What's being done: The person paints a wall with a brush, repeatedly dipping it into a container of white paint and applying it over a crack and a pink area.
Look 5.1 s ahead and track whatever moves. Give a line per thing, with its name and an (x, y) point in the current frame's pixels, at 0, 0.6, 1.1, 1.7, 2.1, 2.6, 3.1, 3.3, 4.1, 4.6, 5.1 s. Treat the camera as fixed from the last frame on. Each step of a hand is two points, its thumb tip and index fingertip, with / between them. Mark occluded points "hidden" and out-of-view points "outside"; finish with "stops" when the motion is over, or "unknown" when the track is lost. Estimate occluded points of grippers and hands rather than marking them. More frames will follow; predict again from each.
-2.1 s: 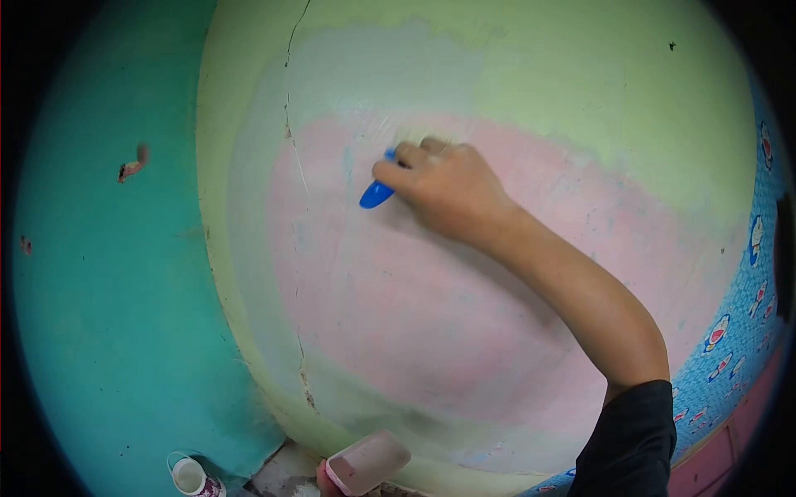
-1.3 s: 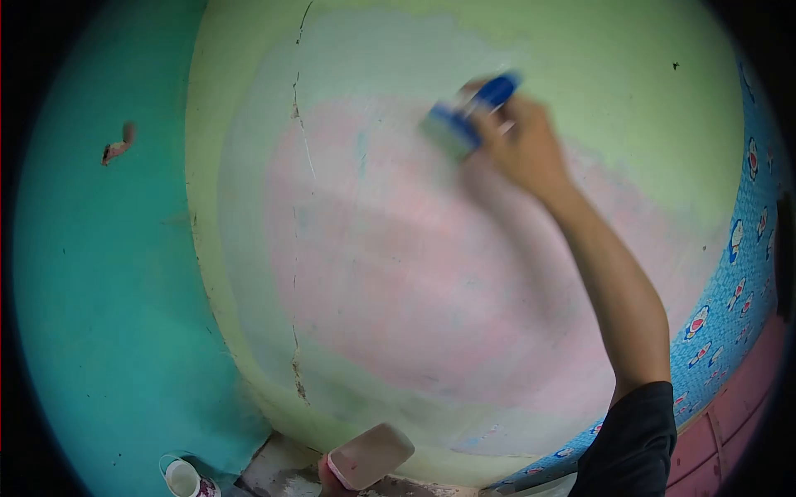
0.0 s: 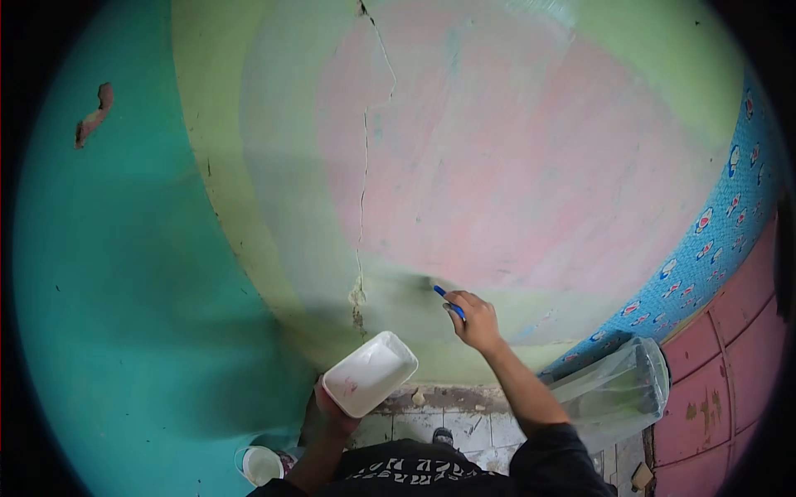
blue-handled paintbrush: (448, 299) (528, 329) (558, 330) (585, 331) (587, 332) (582, 333) (586, 333) (574, 351) (591, 340) (581, 338) (572, 320)
white rectangular paint tray: (369, 374) (431, 347) (506, 353) (550, 355) (548, 353) (549, 355) (549, 357) (553, 353) (545, 351) (539, 350) (518, 353)
left hand: (323, 375)/(357, 361) (375, 342)/(411, 327) (469, 344)/(492, 333) (521, 344)/(535, 333) (515, 343)/(532, 332) (518, 345)/(535, 335) (520, 348)/(535, 338) (521, 347)/(539, 337) (516, 345)/(533, 333) (512, 348)/(529, 336) (486, 353)/(507, 342)
right hand: (454, 309)/(449, 298) (554, 328)/(554, 323) (566, 326)/(577, 319) (587, 327)/(593, 326) (593, 326)/(599, 328) (585, 329)/(592, 329) (588, 330)/(594, 330) (573, 350)/(580, 348) (606, 329)/(605, 329) (606, 332)/(599, 332) (600, 313)/(593, 312)

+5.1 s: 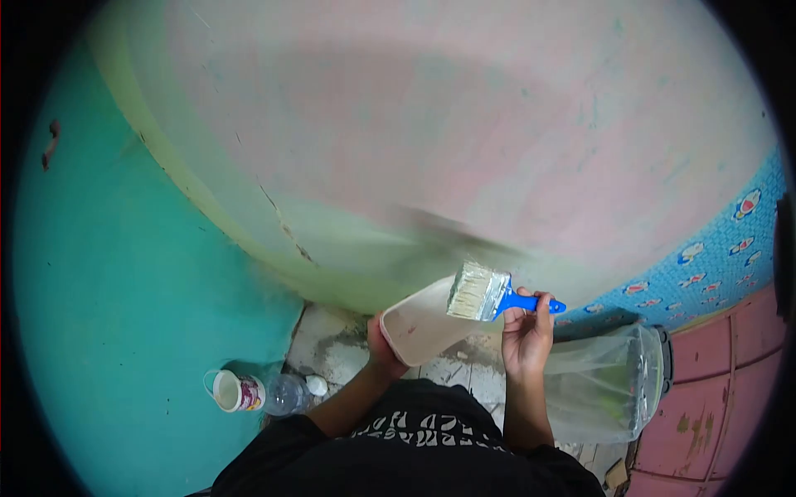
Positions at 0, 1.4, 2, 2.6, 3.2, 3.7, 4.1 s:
blue-handled paintbrush: (500, 297) hidden hidden hidden (229, 19) (288, 122) hidden
white rectangular paint tray: (429, 321) (351, 297) (336, 296) (307, 293) (325, 295) (323, 297) (329, 302)
left hand: (383, 312)/(418, 303) (306, 282)/(345, 276) (293, 283)/(332, 277) (267, 288)/(308, 287) (278, 288)/(317, 277) (285, 289)/(318, 281) (287, 294)/(321, 285)

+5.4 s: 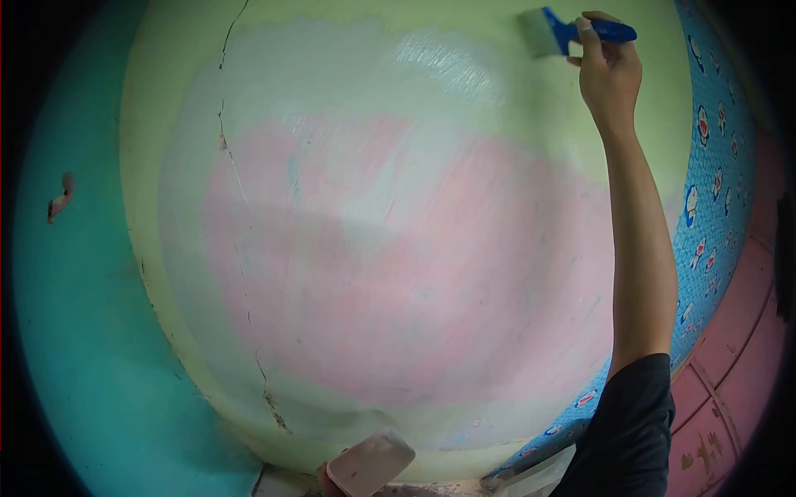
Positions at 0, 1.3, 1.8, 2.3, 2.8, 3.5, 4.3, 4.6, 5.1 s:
blue-handled paintbrush: (570, 32) (592, 46) (523, 90) (436, 190) (400, 145) (340, 186) (302, 322) (480, 86) (361, 314)
white rectangular paint tray: (369, 463) (408, 464) (406, 466) (411, 470) (402, 476) (352, 465) (319, 471) (316, 473) (327, 471)
left hand: (324, 460)/(366, 454) (362, 481)/(387, 465) (387, 476)/(397, 477) (394, 486)/(391, 476) (366, 490)/(382, 475) (304, 469)/(336, 457) (275, 463)/(310, 457) (273, 462)/(306, 458) (282, 461)/(320, 458)
right hand: (580, 22)/(583, 14) (590, 53)/(594, 42) (529, 83)/(528, 68) (446, 202)/(432, 169) (413, 170)/(392, 160) (357, 210)/(338, 207) (318, 341)/(301, 335) (501, 68)/(506, 63) (379, 325)/(363, 310)

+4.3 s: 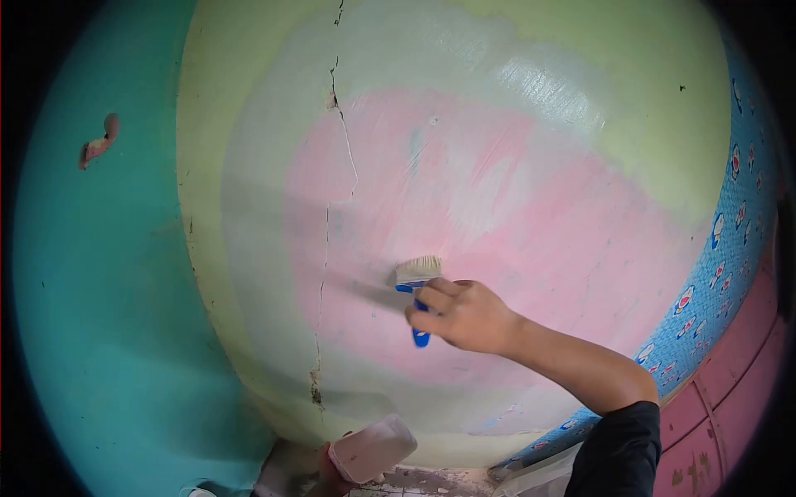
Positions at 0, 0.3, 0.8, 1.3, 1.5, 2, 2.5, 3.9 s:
blue-handled paintbrush: (419, 294) (603, 112) (480, 290) (575, 205) (512, 328) (549, 402) (564, 417) (563, 419)
white rectangular paint tray: (372, 450) (368, 452) (383, 450) (422, 443) (441, 440) (473, 434) (515, 430) (534, 430)
left hand: (327, 443)/(362, 436) (323, 441)/(357, 436) (337, 440)/(375, 436) (378, 442)/(408, 432) (402, 438)/(430, 428) (437, 436)/(459, 425) (484, 426)/(500, 415) (504, 425)/(519, 412)
right hand: (433, 315)/(418, 307) (624, 105)/(623, 99) (494, 301)/(485, 286) (580, 230)/(577, 219) (518, 347)/(518, 339) (562, 403)/(563, 396) (576, 410)/(577, 408) (568, 413)/(572, 418)

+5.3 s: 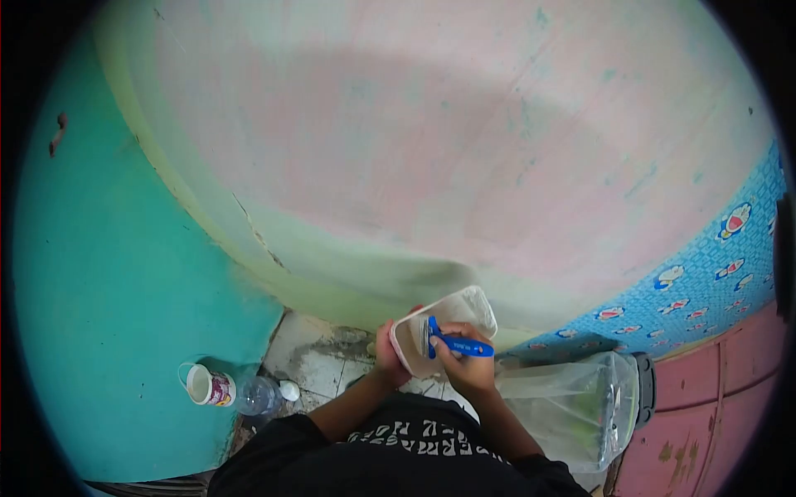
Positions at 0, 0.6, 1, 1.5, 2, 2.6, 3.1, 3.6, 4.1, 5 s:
blue-handled paintbrush: (445, 340) (441, 318) (584, 75) hidden hidden hidden (334, 25) outside hidden outside
white rectangular paint tray: (442, 331) (393, 321) (352, 306) (335, 307) (324, 317) (328, 319) (335, 320) (355, 317) (403, 324) (388, 329)
left hand: (389, 319)/(423, 307) (345, 308)/(389, 302) (304, 292)/(347, 291) (289, 293)/(327, 292) (282, 301)/(317, 300) (283, 303)/(322, 301) (294, 303)/(331, 303) (307, 306)/(347, 299) (351, 318)/(392, 306) unknown
right hand: (435, 341)/(443, 332) (444, 313)/(452, 309) (619, 90)/(645, 89) unknown

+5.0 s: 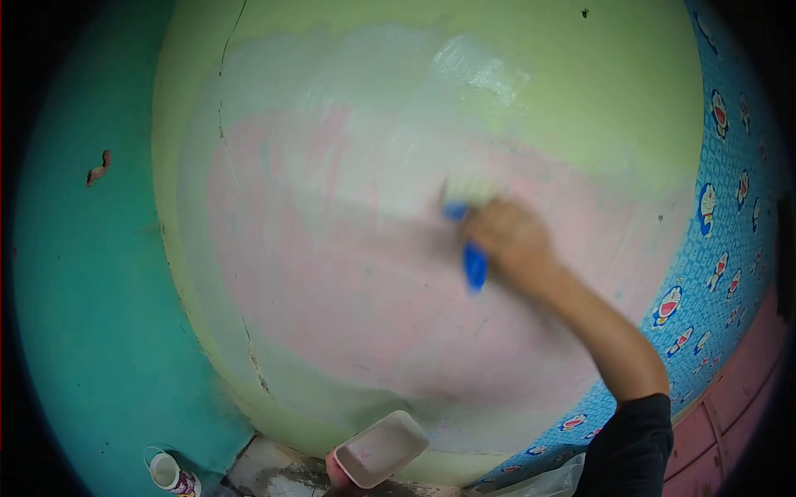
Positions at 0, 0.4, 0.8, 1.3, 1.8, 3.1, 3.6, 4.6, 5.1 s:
blue-handled paintbrush: (468, 226) (567, 45) (427, 255) (456, 225) (568, 74) (582, 49) (549, 88) (454, 226) (504, 153)
white rectangular paint tray: (375, 447) (370, 448) (356, 453) (344, 446) (347, 446) (387, 444) (392, 439) stops
right hand: (482, 238)/(468, 230) (564, 39)/(563, 34) (435, 268)/(425, 251) (471, 234)/(454, 219) (558, 75)/(559, 72) (572, 46)/(575, 45) (543, 91)/(539, 88) (467, 236)/(457, 224) (511, 171)/(503, 148)

